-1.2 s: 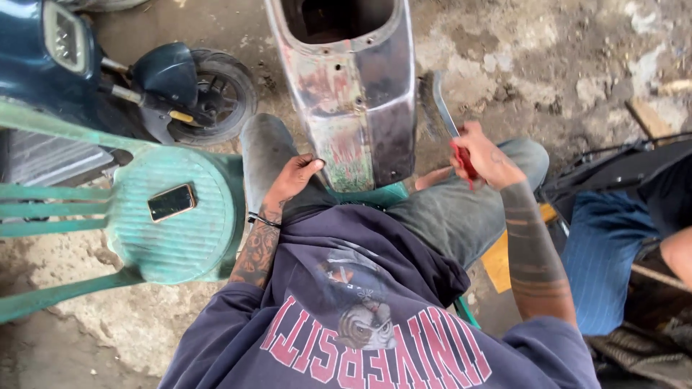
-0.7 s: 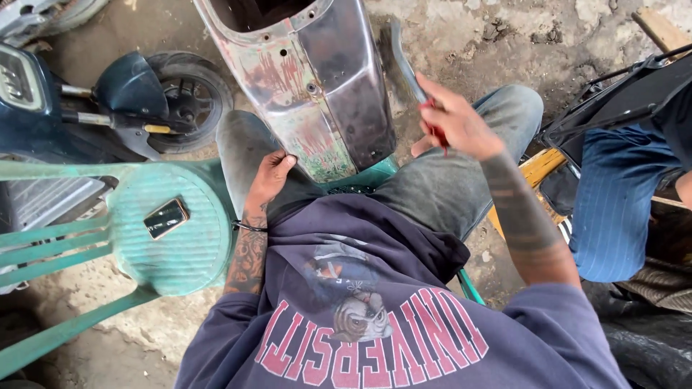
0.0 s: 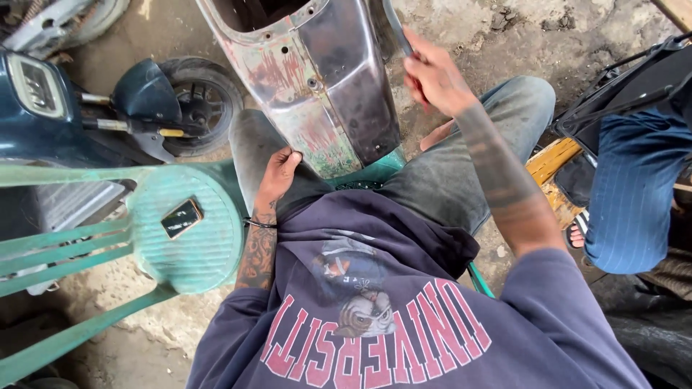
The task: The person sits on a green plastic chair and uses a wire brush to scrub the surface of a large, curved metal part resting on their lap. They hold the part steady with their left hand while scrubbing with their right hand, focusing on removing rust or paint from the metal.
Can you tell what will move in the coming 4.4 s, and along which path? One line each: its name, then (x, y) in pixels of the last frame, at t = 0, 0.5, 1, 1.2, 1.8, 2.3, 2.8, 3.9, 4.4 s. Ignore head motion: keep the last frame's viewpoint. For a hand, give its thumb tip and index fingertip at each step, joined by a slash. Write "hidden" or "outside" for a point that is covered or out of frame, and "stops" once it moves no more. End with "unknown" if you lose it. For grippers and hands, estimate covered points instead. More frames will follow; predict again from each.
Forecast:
red-handled wire brush: (405, 45) (408, 53) (410, 52) (405, 29) (415, 73) (414, 76) (414, 83) (401, 74) (370, 100)
right hand: (409, 63)/(407, 26) (412, 71)/(407, 33) (414, 68)/(404, 32) (411, 48)/(402, 8) (419, 91)/(413, 51) (419, 94)/(412, 50) (421, 103)/(415, 61) (409, 102)/(405, 56) (390, 126)/(372, 89)

